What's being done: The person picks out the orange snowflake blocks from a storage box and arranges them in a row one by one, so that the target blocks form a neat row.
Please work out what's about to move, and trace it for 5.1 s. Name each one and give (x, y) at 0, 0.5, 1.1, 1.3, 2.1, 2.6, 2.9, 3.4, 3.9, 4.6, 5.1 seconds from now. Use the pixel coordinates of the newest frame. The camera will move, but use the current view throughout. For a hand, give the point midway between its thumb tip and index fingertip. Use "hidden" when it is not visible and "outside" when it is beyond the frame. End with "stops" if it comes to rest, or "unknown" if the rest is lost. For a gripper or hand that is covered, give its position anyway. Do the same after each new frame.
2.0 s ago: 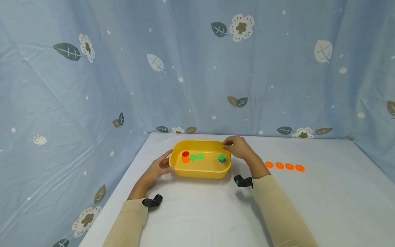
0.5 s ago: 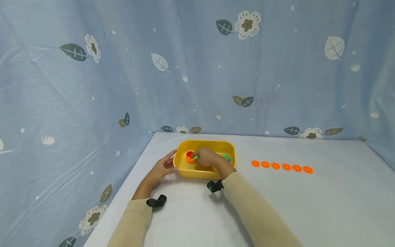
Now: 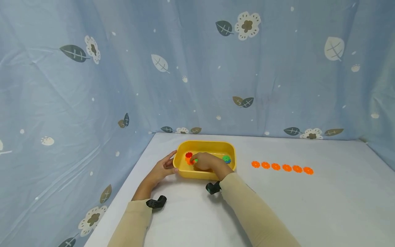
orange snowflake block: (190, 162) (194, 166) (194, 166) (193, 166) (202, 160) (210, 156) (215, 153) (228, 150) (244, 147) (267, 150) (281, 152)
right hand: (191, 166) (192, 167) (193, 167) (194, 166) (202, 160) (211, 156) (216, 153) (230, 150) (247, 148) (270, 150) (285, 152)

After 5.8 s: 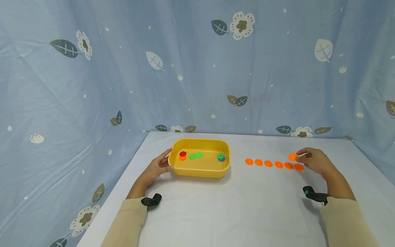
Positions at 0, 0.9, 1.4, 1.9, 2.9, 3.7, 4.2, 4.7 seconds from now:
orange snowflake block: (293, 157) (309, 166) (309, 166) stops
right hand: (297, 158) (315, 167) unknown

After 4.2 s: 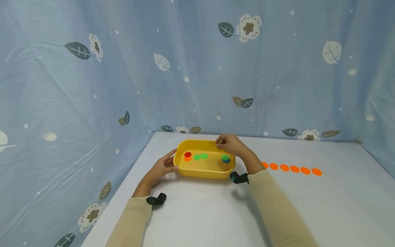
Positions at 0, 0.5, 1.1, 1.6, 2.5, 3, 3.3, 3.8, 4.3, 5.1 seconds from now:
orange snowflake block: (188, 158) (188, 158) (188, 158) (188, 159) (191, 162) (190, 162) (190, 162) (193, 157) (202, 152) (222, 148)
right hand: (215, 146) (199, 152) (189, 161) (188, 163) (190, 164) (191, 163) (192, 161) (194, 157) (203, 152) (223, 149)

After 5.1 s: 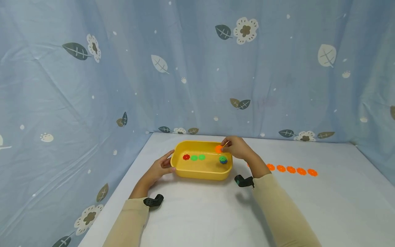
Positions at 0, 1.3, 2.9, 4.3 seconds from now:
orange snowflake block: (219, 149) (258, 156) (309, 170) (323, 174)
right hand: (220, 149) (261, 156) (315, 170) (332, 177)

